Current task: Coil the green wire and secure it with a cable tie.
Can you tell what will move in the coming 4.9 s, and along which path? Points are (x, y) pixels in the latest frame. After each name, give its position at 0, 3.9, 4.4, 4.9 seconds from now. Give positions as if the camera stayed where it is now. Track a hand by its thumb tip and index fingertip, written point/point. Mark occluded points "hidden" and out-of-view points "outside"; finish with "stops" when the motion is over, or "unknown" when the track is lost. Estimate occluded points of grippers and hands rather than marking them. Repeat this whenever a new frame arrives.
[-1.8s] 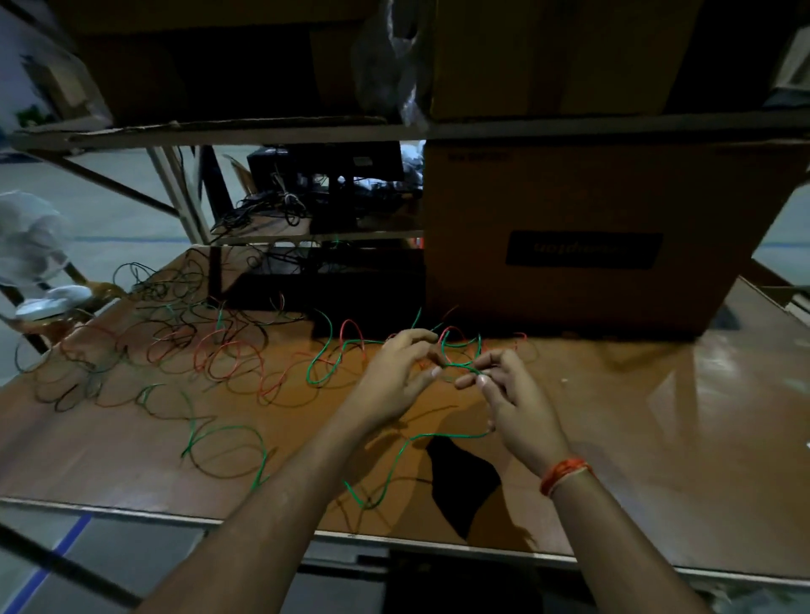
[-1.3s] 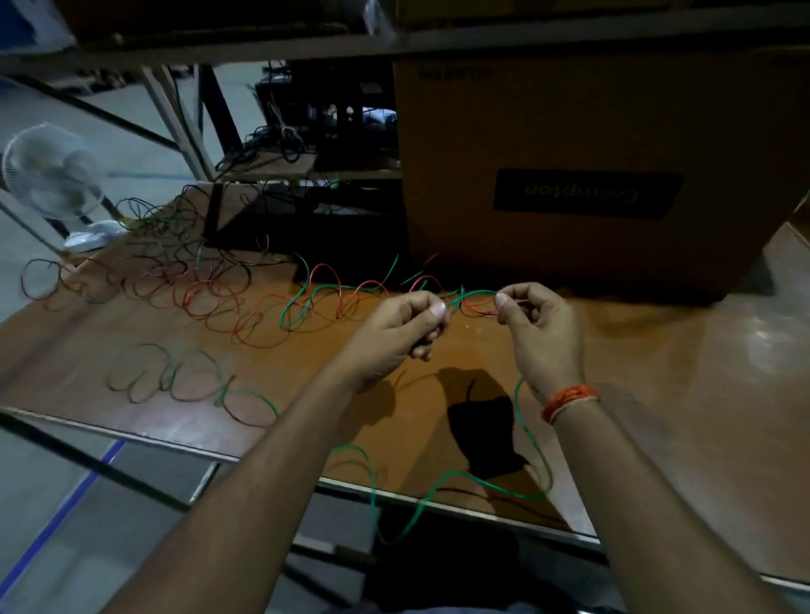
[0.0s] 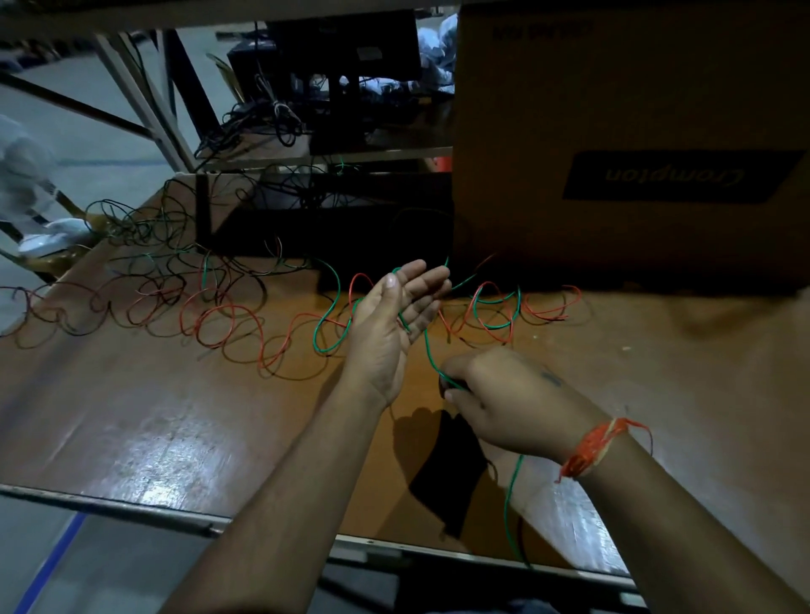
green wire: (437, 370) (547, 342) (509, 321) (474, 301)
left hand: (392, 275)/(421, 269) (528, 310)/(541, 347) unknown
right hand: (442, 387)/(451, 394) (566, 274)/(568, 291) unknown

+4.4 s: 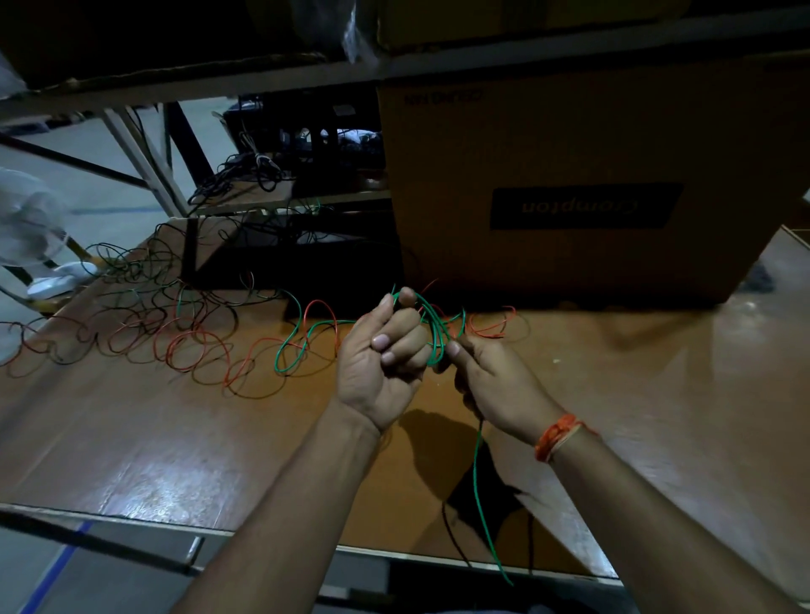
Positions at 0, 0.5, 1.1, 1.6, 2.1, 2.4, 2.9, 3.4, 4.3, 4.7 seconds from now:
green wire: (414, 332) (388, 317) (405, 329) (429, 334) (384, 312) (388, 328) (415, 327) (415, 333) (411, 333) (427, 341)

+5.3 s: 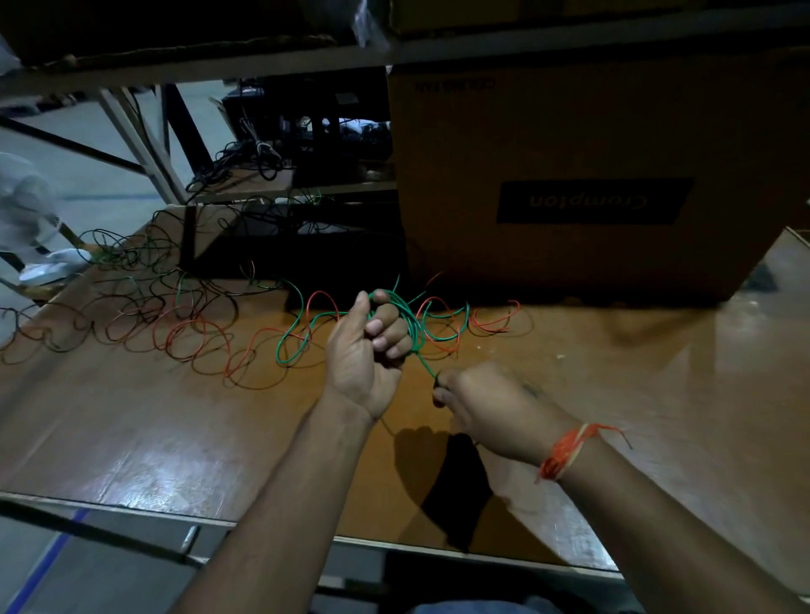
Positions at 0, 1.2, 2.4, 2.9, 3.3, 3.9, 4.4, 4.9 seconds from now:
green wire: (401, 322) (433, 347) (417, 324) (421, 329) (411, 356) (397, 395) (455, 410) (572, 423)
right hand: (437, 386)/(442, 395) (473, 278)/(474, 280) (446, 361)/(440, 352) (437, 357)/(442, 359) unknown

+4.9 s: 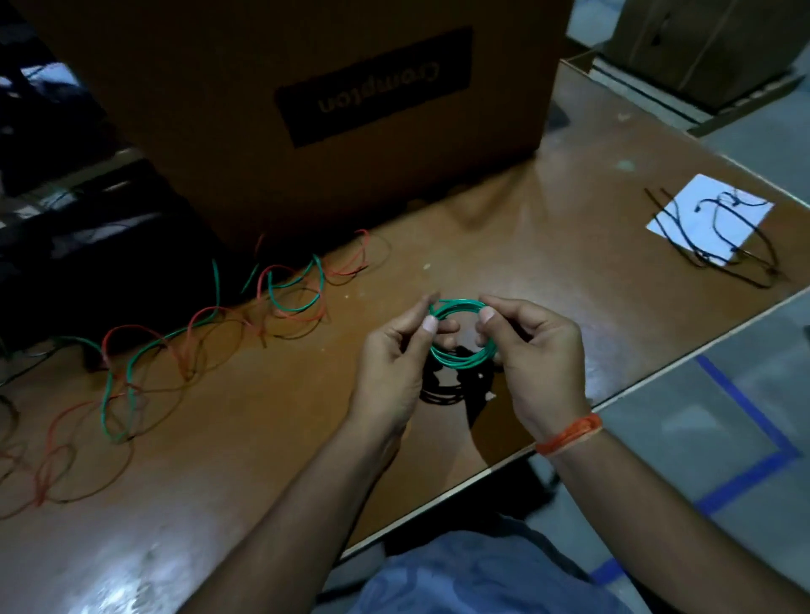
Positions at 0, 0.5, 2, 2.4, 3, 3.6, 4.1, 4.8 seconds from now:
green wire: (461, 333) (572, 305) (578, 291) (538, 300) (490, 319) (465, 319) (465, 313) (443, 324)
black cable tie: hidden hidden hidden (587, 246) (490, 307) (451, 292) (474, 271) (431, 299)
left hand: (435, 320)/(438, 289) (551, 289)/(570, 274) (553, 274)/(552, 268) (512, 281)/(512, 279) (467, 298)/(466, 297) (454, 295)/(442, 296) (450, 295)/(453, 290) (426, 305)/(430, 295)
right hand: (487, 311)/(481, 301) (599, 288)/(596, 279) unknown

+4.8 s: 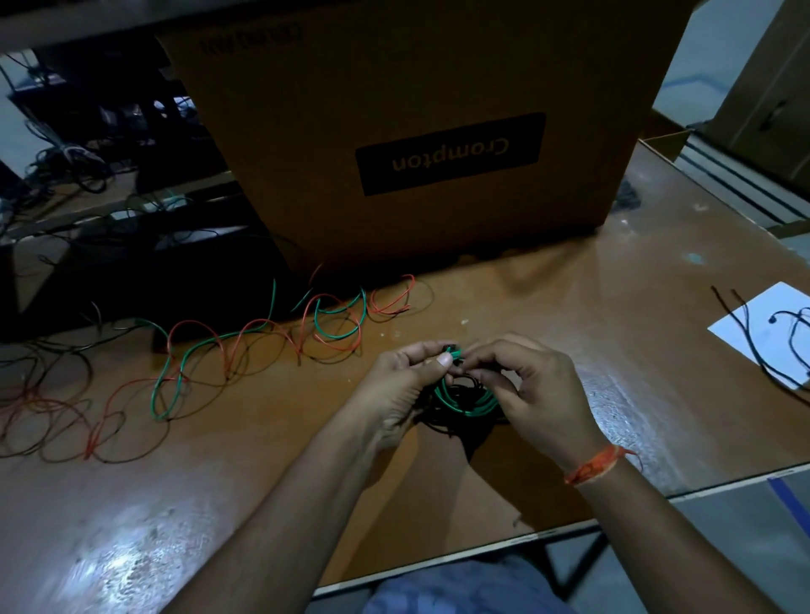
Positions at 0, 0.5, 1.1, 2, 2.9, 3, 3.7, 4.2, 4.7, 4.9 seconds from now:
green wire: (464, 385) (436, 394) (416, 400) (415, 404) (415, 415) (414, 416) (419, 408) (420, 420) (415, 418) (412, 421)
black cable tie: (457, 357) (444, 345) (412, 360) (406, 363) (407, 368) (406, 369) (408, 366) (410, 372) (400, 368) (408, 370)
left hand: (452, 362)/(459, 352) (424, 370)/(431, 363) (404, 369)/(407, 374) (405, 372)/(405, 378) (405, 378)/(404, 386) (405, 378)/(405, 388) (405, 370)/(412, 376) (411, 380)/(414, 385) stops
right hand: (481, 368)/(467, 366) (440, 357)/(453, 338) (427, 369)/(421, 364) (421, 371)/(415, 369) (418, 372)/(414, 372) (417, 371)/(414, 374) (418, 365)/(417, 371) (415, 367)/(413, 372) (407, 366)/(408, 372) (409, 356)/(412, 361)

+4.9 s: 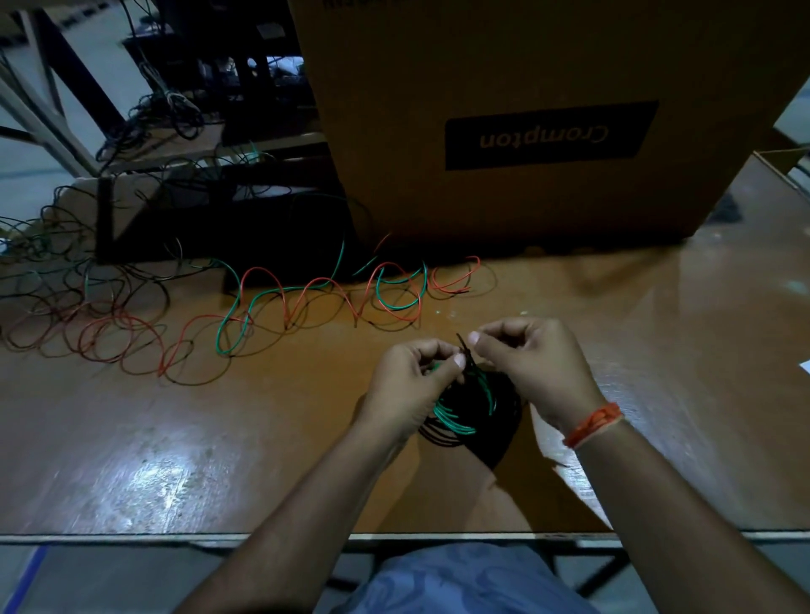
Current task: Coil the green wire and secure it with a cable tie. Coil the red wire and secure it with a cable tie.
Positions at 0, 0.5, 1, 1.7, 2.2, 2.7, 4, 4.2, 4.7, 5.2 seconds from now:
green wire: (461, 399) (464, 398) (461, 390) (462, 399) (474, 396) (465, 377) (693, 291) (700, 291) stops
black cable tie: (464, 348) (472, 334) (469, 335) (477, 332) (485, 323) (464, 309) (744, 278) (745, 285) (739, 288) (739, 288)
left hand: (464, 357)/(467, 365) (463, 354)/(467, 360) (472, 348)/(465, 360) (469, 363)/(469, 371) (481, 355)/(484, 362) (465, 339)/(472, 341) (560, 313)/(569, 315) (573, 316)/(583, 318) (533, 330)/(540, 330) (398, 331)/(406, 330)
right hand: (469, 335)/(470, 340) (480, 307)/(478, 314) (473, 318)/(469, 304) (491, 295)/(486, 289) (498, 281)/(493, 275) (500, 309)/(498, 304) (722, 277)/(730, 289) (730, 275)/(734, 285) (625, 296)/(633, 286) (433, 316)/(433, 309)

